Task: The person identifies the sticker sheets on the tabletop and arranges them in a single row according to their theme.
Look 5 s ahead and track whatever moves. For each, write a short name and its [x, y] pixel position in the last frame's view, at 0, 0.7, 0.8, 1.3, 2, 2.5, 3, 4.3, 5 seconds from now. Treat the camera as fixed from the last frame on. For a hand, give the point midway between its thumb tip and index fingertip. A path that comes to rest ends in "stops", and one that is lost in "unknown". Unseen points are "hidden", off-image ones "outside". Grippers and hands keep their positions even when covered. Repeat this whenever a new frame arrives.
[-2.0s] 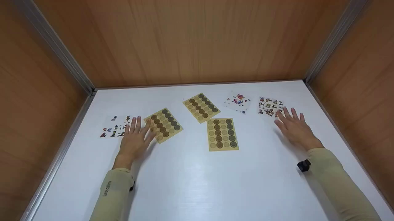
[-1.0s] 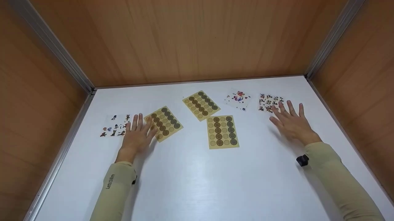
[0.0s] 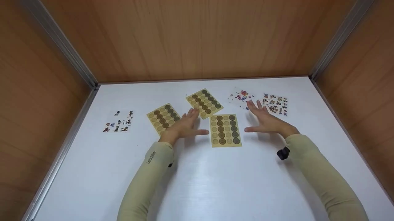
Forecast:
left hand: [200, 120] [215, 130] stops
right hand: [244, 116] [232, 128] [231, 128] [231, 129] [231, 129] [231, 129] [232, 127] [232, 120] [232, 121]

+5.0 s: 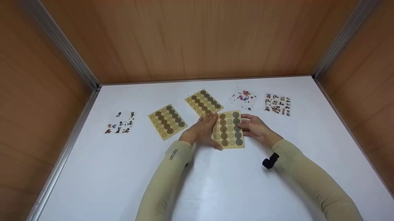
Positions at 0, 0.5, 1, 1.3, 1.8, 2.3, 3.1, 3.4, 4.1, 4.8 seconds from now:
yellow sheet of round stickers: [228, 130] [229, 129] [227, 126] [224, 126] [218, 133] [216, 135] [188, 140] [173, 144] [143, 151] [136, 152]
left hand: [217, 131] [215, 128] [211, 120] [209, 121] [206, 129] [204, 131] [175, 134] [160, 136] [132, 143] [124, 145]
right hand: [234, 121] [235, 121] [235, 117] [233, 116] [227, 123] [225, 126] [202, 129] [186, 134] [159, 141] [143, 160]

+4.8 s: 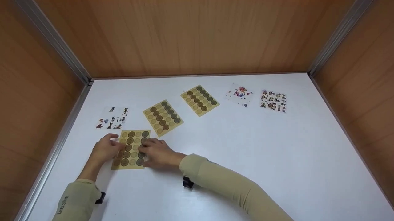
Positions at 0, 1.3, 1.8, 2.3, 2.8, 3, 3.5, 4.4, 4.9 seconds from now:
left hand: [118, 142] [122, 143] [141, 122] [155, 118] [156, 118] [155, 118] [156, 118] stops
right hand: [137, 157] [139, 153] [162, 125] [171, 123] [170, 123] [170, 123] [170, 123] [172, 119] [173, 108]

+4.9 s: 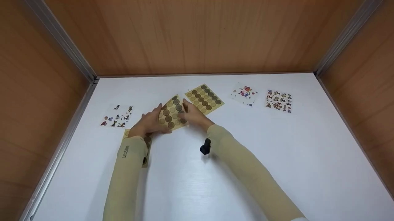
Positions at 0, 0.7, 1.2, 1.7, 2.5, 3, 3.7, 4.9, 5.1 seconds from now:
yellow sheet of round stickers: [172, 114] [174, 117] [175, 115] [177, 116] [177, 127] [175, 140] [172, 144] stops
left hand: [163, 117] [166, 120] [164, 118] [161, 108] [163, 117] [161, 131] [156, 135] stops
right hand: [178, 107] [179, 106] [180, 107] [184, 110] [189, 118] [187, 129] [182, 135] [179, 146] [179, 145]

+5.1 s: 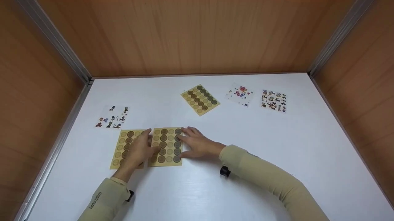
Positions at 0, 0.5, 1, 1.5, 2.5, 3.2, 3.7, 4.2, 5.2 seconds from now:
yellow sheet of round stickers: [166, 146] [165, 146] [167, 145] [167, 145] [173, 139] stops
left hand: [151, 138] [165, 146] [167, 149] unknown
right hand: [175, 145] [175, 145] [176, 146] [176, 146] [180, 138] [204, 104] [205, 110] [203, 116] [208, 105]

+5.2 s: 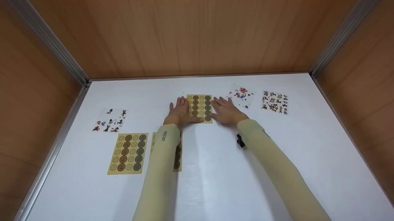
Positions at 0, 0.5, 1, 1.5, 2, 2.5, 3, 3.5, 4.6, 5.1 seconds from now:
yellow sheet of round stickers: [199, 109] [200, 109] [200, 109] [200, 109] [201, 110] [202, 111] [202, 111] [202, 111] [204, 109] [209, 121]
right hand: [208, 108] [207, 107] [207, 102] [207, 97] [206, 103] [206, 103] [206, 103] [206, 103] [210, 101] [217, 112]

